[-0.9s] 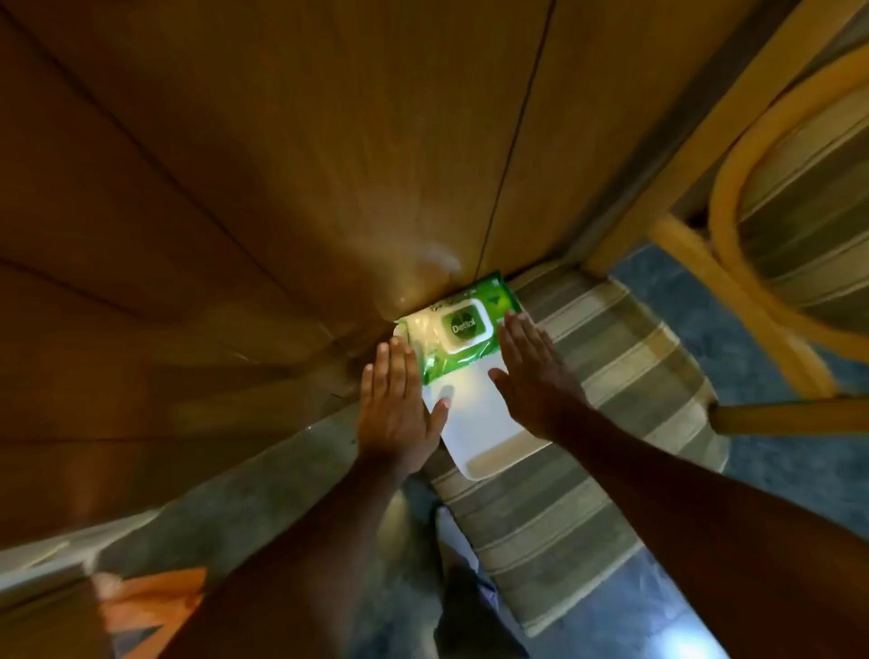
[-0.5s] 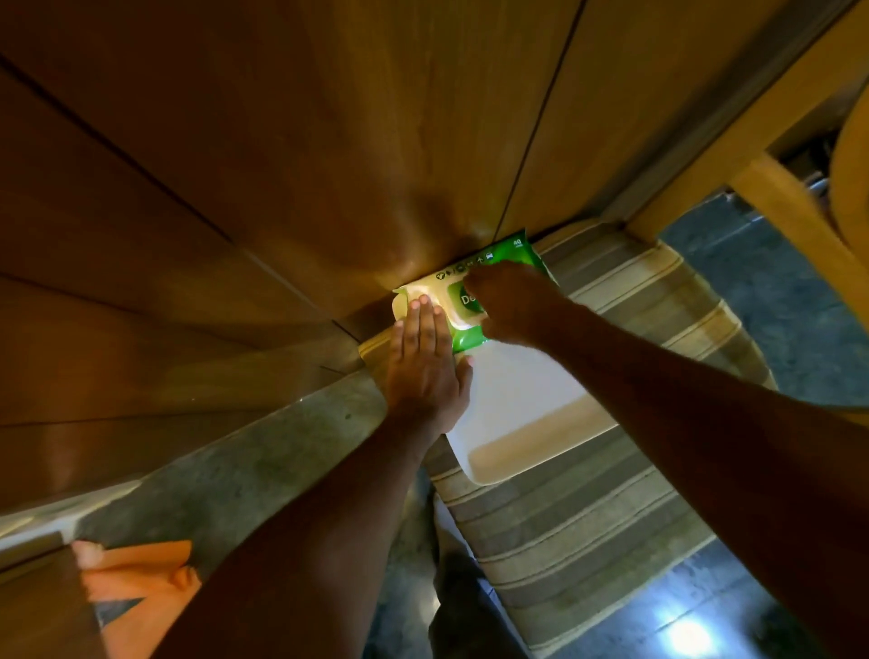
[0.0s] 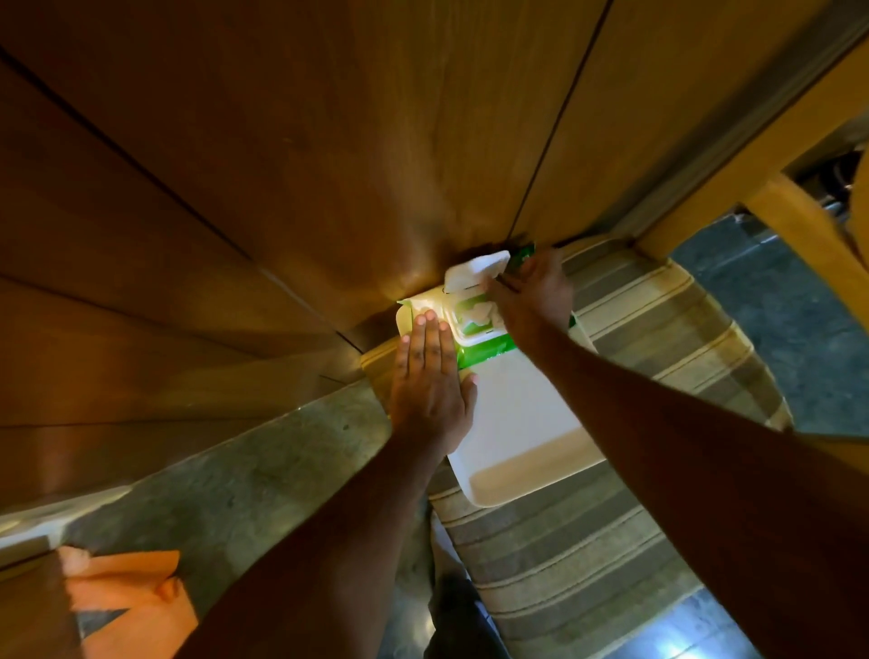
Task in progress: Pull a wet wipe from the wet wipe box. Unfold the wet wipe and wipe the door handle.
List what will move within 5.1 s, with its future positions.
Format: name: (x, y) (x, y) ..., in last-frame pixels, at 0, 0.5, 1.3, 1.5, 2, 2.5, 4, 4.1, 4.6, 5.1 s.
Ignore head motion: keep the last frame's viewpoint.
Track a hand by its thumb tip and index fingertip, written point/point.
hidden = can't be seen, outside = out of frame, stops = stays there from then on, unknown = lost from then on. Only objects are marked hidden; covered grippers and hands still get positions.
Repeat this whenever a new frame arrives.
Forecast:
right hand: (487, 282)/(507, 277) (516, 284)/(507, 283) unknown

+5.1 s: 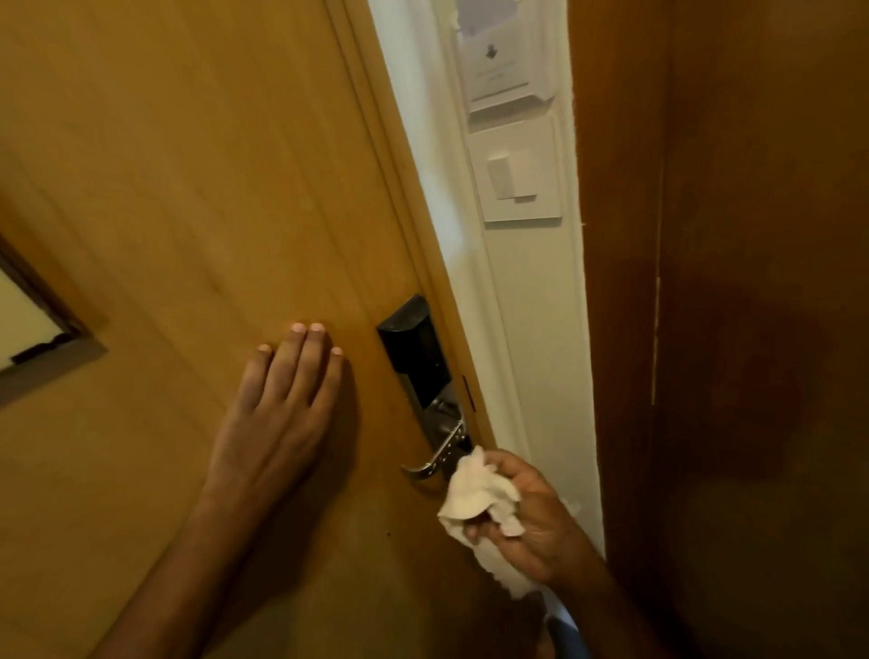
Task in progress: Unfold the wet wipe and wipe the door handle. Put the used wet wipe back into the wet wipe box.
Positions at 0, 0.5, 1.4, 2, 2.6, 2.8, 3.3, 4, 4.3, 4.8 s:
white wet wipe: (481, 505) (445, 419) (427, 442) (419, 498) (411, 559) (466, 526) (594, 383) hidden hidden outside
right hand: (468, 486)/(463, 472) (453, 396)/(456, 387) (435, 423)/(435, 439) unknown

